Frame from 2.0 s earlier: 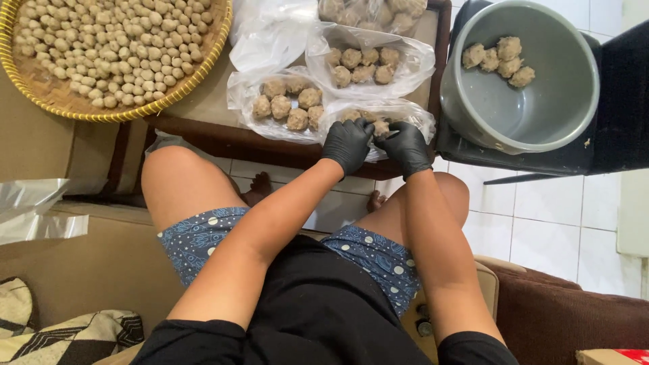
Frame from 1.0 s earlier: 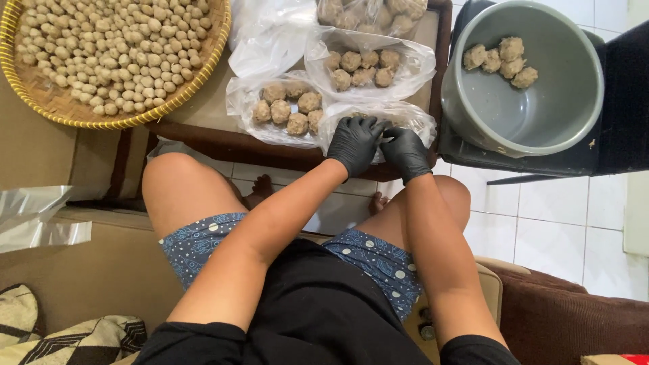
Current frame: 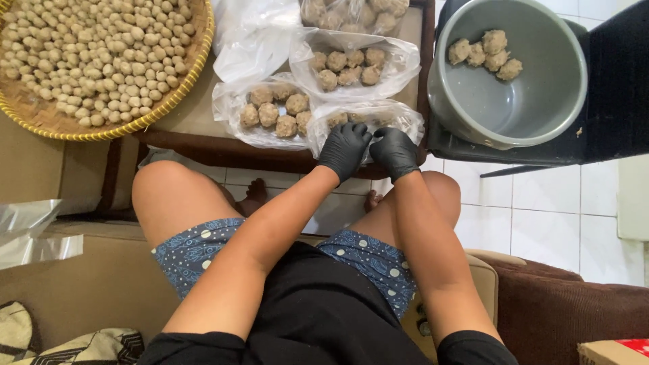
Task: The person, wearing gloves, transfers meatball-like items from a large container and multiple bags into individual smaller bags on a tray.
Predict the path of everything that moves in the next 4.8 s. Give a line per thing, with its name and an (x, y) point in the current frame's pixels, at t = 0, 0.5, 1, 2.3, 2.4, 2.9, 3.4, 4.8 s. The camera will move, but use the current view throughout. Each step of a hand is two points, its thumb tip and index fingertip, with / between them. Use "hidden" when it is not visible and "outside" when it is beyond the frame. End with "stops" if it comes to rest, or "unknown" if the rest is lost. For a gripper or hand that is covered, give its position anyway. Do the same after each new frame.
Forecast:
large beige meatball: (494, 42) (494, 42) (494, 42) (484, 48) (488, 36) (383, 104) (351, 117) (357, 128)
left hand: (364, 148)/(366, 139) (371, 157)/(370, 138) (369, 154)/(365, 142) (367, 157)/(365, 143) (369, 157)/(365, 144) (371, 120)/(370, 105) (344, 104)/(359, 114) (347, 112)/(364, 123)
right hand: (369, 146)/(374, 137) (376, 144)/(377, 134) (479, 55)/(474, 40) (475, 54)/(482, 36) (480, 53)/(491, 22) (372, 119)/(397, 85) (345, 137)/(368, 100) (348, 137)/(362, 111)

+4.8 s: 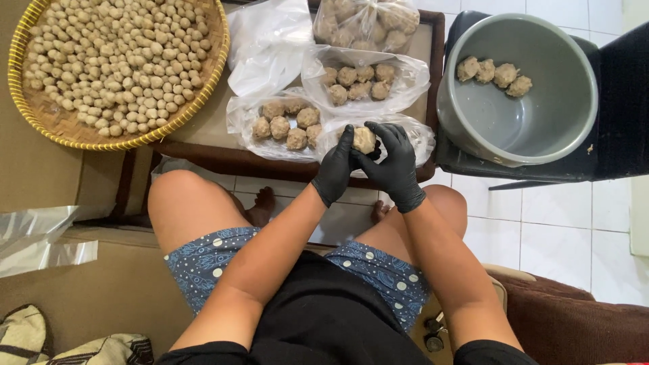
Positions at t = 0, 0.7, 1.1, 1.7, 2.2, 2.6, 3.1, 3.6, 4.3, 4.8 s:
large beige meatball: (363, 140) (359, 138) (356, 140) (363, 143) (363, 142) (361, 144) (365, 140) (371, 138) (397, 129) (386, 149)
left hand: (353, 125)/(369, 135) (354, 132)/(362, 125) (350, 133)/(365, 132) (359, 138)/(368, 149) (357, 136)/(363, 134) (352, 137)/(357, 133) (352, 136)/(357, 130) (359, 154)/(357, 137) (361, 163)/(358, 141) (363, 164)/(363, 148)
right hand: (353, 149)/(368, 123) (358, 150)/(368, 123) (355, 150)/(367, 131) (354, 149)/(366, 127) (352, 151)/(364, 126) (356, 150)/(361, 129) (360, 151)/(367, 125) (366, 147)/(372, 123) (382, 141)/(396, 112) (386, 152)/(392, 136)

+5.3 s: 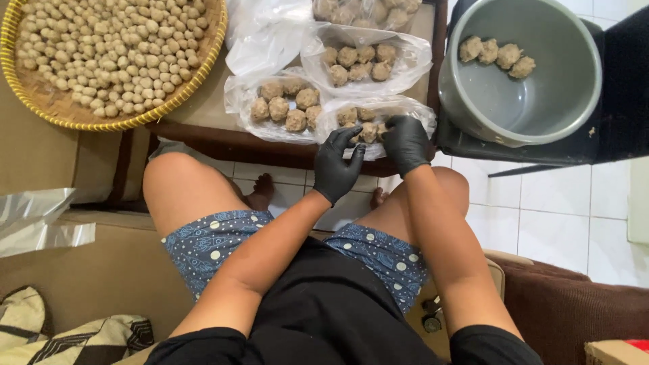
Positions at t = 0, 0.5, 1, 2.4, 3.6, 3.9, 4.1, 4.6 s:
large beige meatball: hidden hidden hidden (371, 126) (347, 122) (356, 131) (355, 131) (366, 125)
left hand: (361, 146)/(360, 129) (354, 147)/(354, 127) (353, 142)/(355, 124) (394, 139)/(377, 93) (361, 132)/(351, 106) (368, 142)/(357, 115) (370, 143)/(356, 114) (375, 139)/(359, 108)
right hand: (386, 134)/(387, 126) (397, 112)/(400, 102) (497, 65)/(504, 62) (384, 117)/(380, 105) (370, 124)/(365, 120) (368, 122)/(363, 119) (369, 122)/(364, 120) (369, 126)/(373, 119)

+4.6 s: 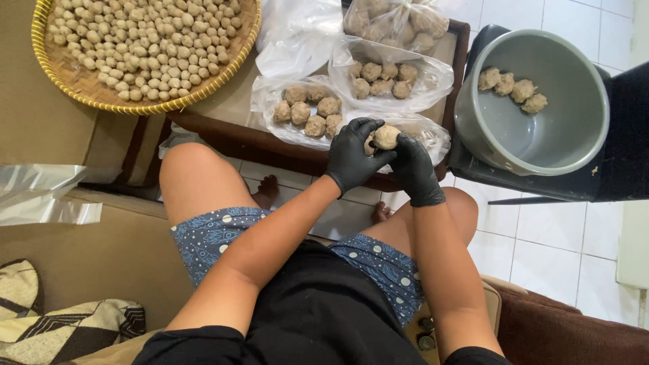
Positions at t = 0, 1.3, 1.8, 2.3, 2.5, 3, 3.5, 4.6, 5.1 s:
large beige meatball: (386, 137) (385, 138) (382, 138) (419, 125) (406, 128) (373, 135) (375, 145) (416, 141) (419, 140)
left hand: (395, 151)/(382, 120) (392, 150)/(382, 128) (389, 147)/(379, 125) (372, 140)/(371, 126) (378, 141)/(376, 126) (374, 130)/(377, 123) (385, 154)/(380, 130) (369, 143)/(366, 117) (370, 142)/(366, 121)
right hand: (389, 139)/(392, 131) (391, 145)/(383, 123) (382, 145)/(387, 124) (402, 136)/(425, 115) (394, 140)/(413, 115) (381, 149)/(401, 116) (369, 154)/(380, 128) (417, 146)/(422, 140) (433, 125)/(433, 115)

